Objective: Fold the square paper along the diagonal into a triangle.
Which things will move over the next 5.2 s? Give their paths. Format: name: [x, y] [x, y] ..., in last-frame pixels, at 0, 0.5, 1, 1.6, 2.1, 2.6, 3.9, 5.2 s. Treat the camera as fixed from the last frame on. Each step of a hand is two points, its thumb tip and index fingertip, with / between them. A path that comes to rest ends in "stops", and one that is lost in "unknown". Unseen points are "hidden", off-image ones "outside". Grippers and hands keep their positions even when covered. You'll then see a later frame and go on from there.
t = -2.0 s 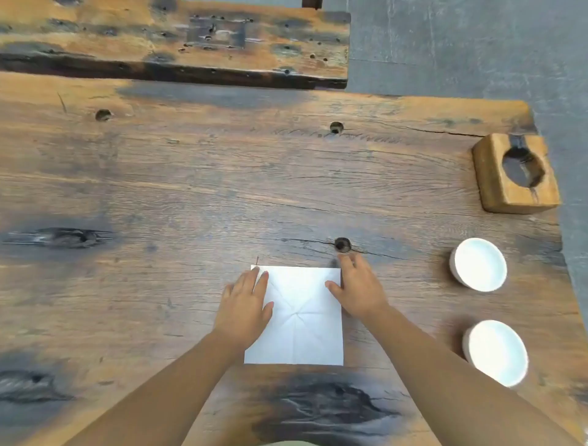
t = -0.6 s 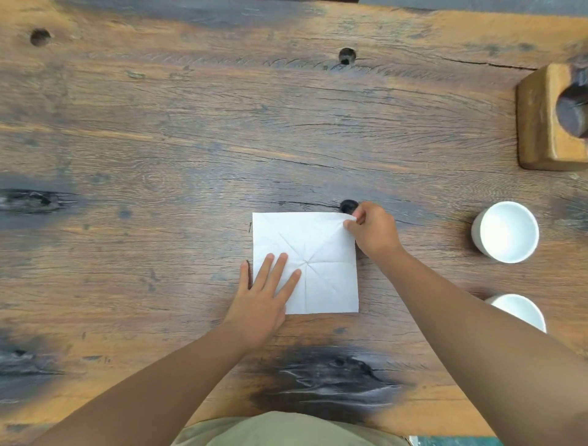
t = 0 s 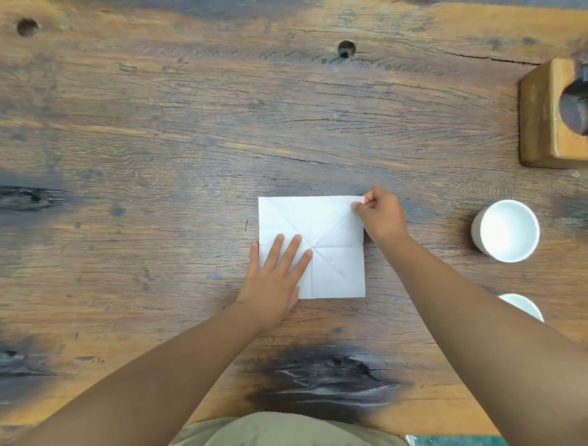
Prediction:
white paper sheet: [311, 247] [316, 244] [314, 245] [297, 261] [289, 264] stops
left hand: [299, 282]/[306, 247] [307, 280]/[310, 243] [280, 302]/[285, 264] [261, 317]/[271, 280] [259, 316]/[269, 278] [251, 330]/[265, 295] stops
right hand: [354, 204]/[363, 206] [358, 201]/[364, 203] [356, 195]/[364, 199] [320, 232]/[326, 235] [287, 275]/[292, 279] [286, 282]/[287, 283] [294, 286]/[301, 253] [281, 284]/[304, 238]

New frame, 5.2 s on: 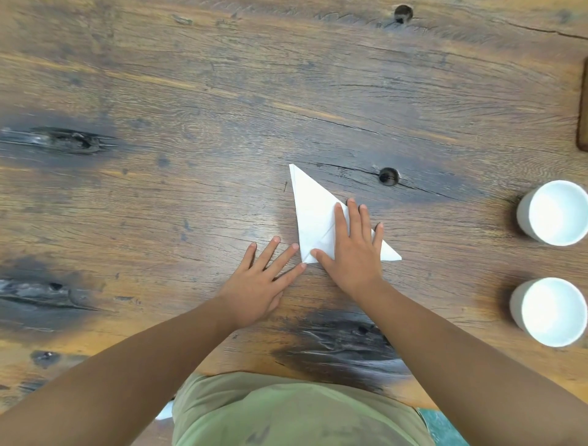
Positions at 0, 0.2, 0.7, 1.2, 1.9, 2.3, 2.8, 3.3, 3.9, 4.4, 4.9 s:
left hand: [283, 290]/[300, 259] [282, 291]/[300, 259] [284, 292]/[301, 259] [283, 292]/[299, 260] [295, 274]/[308, 244] [295, 269]/[308, 240] [294, 244]/[311, 238] [308, 251]/[311, 219] [312, 252]/[307, 216] [316, 249]/[304, 205] [317, 249]/[305, 205]
right hand: [315, 247]/[342, 204] [314, 249]/[342, 203] [313, 253]/[343, 204] [315, 253]/[341, 204] [313, 252]/[344, 203] [313, 254]/[348, 202] [314, 254]/[350, 202] [314, 256]/[348, 200] [323, 271]/[325, 237] [343, 249]/[356, 215] [316, 251]/[322, 215]

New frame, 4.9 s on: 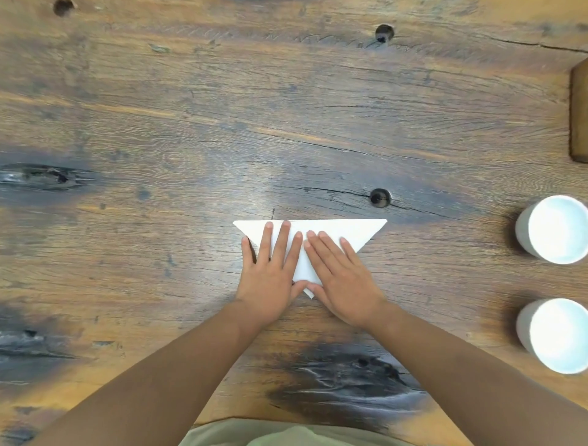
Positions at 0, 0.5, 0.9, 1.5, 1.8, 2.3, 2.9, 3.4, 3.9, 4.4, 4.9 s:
left hand: [309, 278]/[295, 231] [308, 277]/[282, 225] [309, 276]/[279, 223] [309, 274]/[279, 222] [310, 276]/[279, 223] [311, 277]/[279, 222] [307, 275]/[280, 221] [308, 268]/[301, 230] [257, 254]/[245, 218] [323, 266]/[314, 230] [264, 259]/[251, 223]
right hand: [309, 281]/[313, 241] [347, 253]/[359, 216] [366, 245]/[386, 211] [306, 271]/[315, 232] [351, 258]/[364, 221] [330, 262]/[351, 221] [313, 272]/[336, 229] stops

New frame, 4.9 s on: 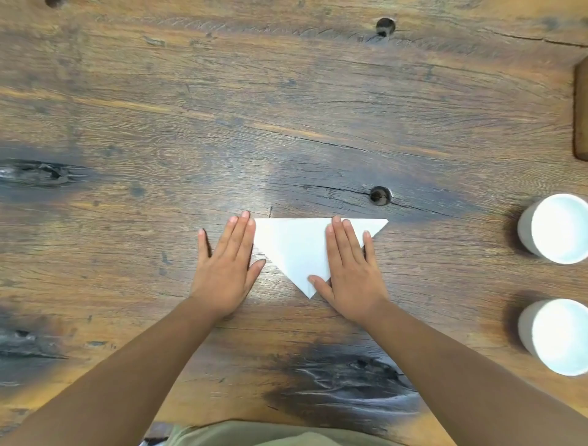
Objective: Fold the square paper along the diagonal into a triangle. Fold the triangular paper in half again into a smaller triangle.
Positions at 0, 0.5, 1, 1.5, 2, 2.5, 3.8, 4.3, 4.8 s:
white paper sheet: [311, 246] [308, 244] [308, 251] [317, 269] [314, 266] [329, 232] [316, 242] [312, 248] [312, 249]
left hand: [262, 259]/[248, 221] [299, 297]/[305, 259] [301, 295]/[308, 256] [302, 298]/[308, 263] [303, 298]/[313, 264] [320, 265]/[321, 232] [302, 282]/[304, 251] [273, 295]/[280, 261] [270, 300]/[282, 263]
right hand: [312, 272]/[334, 228] [318, 266]/[333, 227] [340, 294]/[348, 261] [339, 226]/[348, 222] [335, 219]/[345, 219] [375, 227]/[383, 233] [317, 263]/[315, 259] [310, 276]/[308, 272] [305, 286]/[305, 277]

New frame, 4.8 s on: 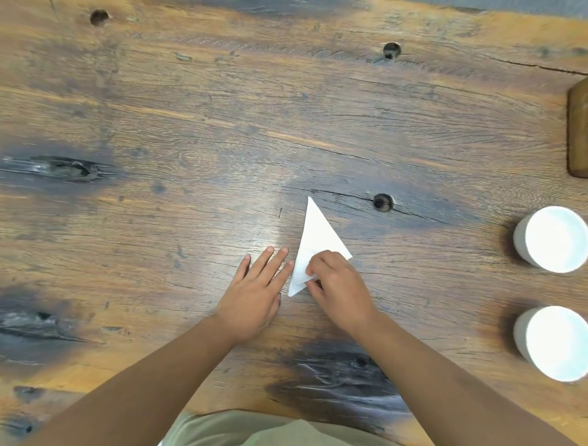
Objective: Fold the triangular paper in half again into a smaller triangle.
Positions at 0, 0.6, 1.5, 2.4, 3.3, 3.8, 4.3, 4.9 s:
left hand: [276, 296]/[288, 261] [281, 295]/[294, 265] [304, 281]/[311, 267] [320, 266]/[323, 235] [318, 266]/[316, 230] [279, 260]/[275, 224] [315, 266]/[323, 232] [279, 257]/[280, 224]
right hand: [310, 283]/[310, 275] [316, 285]/[310, 273] [340, 288]/[326, 263] [332, 273]/[329, 246] [328, 274]/[331, 232] stops

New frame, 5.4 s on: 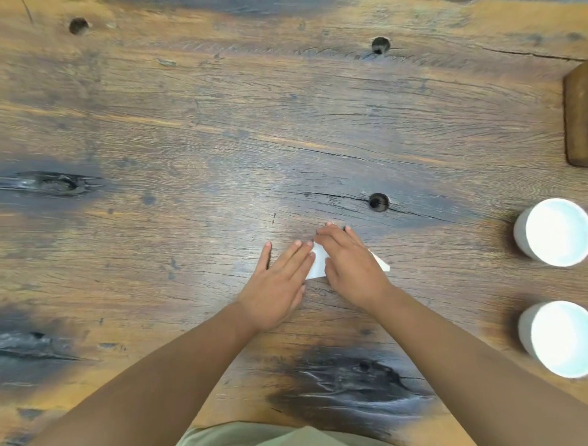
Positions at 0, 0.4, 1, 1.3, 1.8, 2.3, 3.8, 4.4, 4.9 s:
left hand: [303, 284]/[309, 254] [308, 297]/[301, 264] [300, 275]/[305, 243] [295, 277]/[304, 247] [301, 275]/[306, 242] [304, 273]/[308, 240] [302, 272]/[307, 242] [302, 274]/[308, 244] [295, 288]/[311, 252]
right hand: [332, 257]/[315, 236] [342, 273]/[330, 245] [341, 266]/[322, 242] [334, 267]/[314, 237] [335, 267]/[319, 233] [380, 258]/[372, 228] [375, 250]/[369, 221] [335, 257]/[347, 244] [335, 265]/[341, 267]

